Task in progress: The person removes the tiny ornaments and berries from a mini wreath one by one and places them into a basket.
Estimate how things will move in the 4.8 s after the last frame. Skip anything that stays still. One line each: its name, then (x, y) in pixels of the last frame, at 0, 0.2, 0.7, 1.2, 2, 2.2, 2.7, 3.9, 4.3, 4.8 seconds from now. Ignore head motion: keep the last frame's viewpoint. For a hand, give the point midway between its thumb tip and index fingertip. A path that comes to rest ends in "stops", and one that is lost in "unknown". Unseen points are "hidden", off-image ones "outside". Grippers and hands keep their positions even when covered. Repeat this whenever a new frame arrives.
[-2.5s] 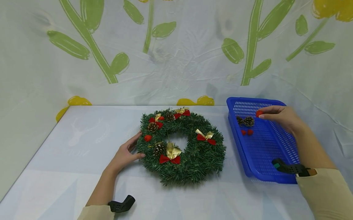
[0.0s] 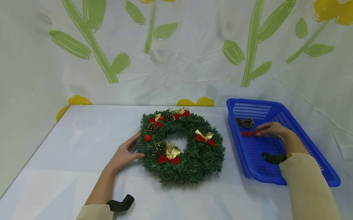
right hand: (256, 133) (256, 129) (256, 120) (254, 113) (246, 106) (242, 105) (231, 113) (205, 132) (194, 140) (185, 140)

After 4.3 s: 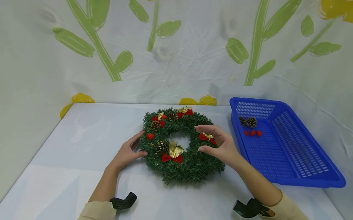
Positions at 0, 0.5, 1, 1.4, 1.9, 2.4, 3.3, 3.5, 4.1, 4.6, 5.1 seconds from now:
gold-tipped pine cone: (162, 147) (162, 147) (162, 147) (162, 147) (162, 147) (162, 147) (164, 147) (166, 146) (169, 143) (174, 139) (184, 134)
right hand: (198, 139) (189, 139) (171, 139) (161, 147) (158, 149) (157, 150) (162, 148) (163, 147) (166, 145) (172, 140) (183, 136)

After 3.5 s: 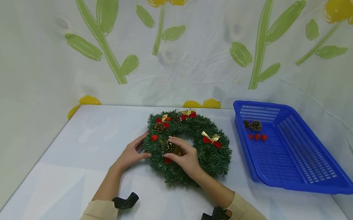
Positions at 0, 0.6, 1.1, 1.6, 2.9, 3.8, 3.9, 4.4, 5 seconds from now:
gold-tipped pine cone: (169, 147) (172, 144) (177, 140) (187, 135) (206, 132) (230, 123) (232, 122) (242, 115) (256, 106)
right hand: (166, 148) (169, 146) (175, 141) (186, 137) (205, 133) (228, 123) (229, 122) (239, 115) (253, 106)

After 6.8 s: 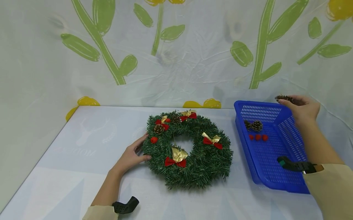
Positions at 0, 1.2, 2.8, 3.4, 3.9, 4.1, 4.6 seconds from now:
gold-tipped pine cone: (285, 99) (278, 122) (272, 133) stops
right hand: (284, 97) (276, 118) unknown

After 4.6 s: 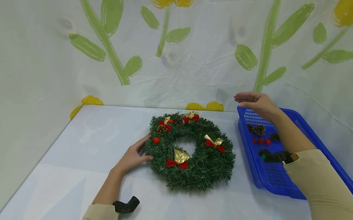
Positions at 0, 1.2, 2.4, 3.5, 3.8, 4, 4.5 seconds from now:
right hand: (237, 100) (206, 104) (180, 111) (177, 120) stops

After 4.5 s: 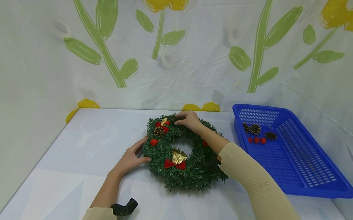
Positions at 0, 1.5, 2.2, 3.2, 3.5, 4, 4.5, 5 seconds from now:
small gold-tipped pine cone: (180, 119) (187, 109) (210, 103) (245, 107) (252, 115) (256, 127) (255, 139) (253, 143)
right hand: (173, 120) (189, 108) (212, 102) (249, 107) (254, 115) (258, 128) (256, 140) (252, 145)

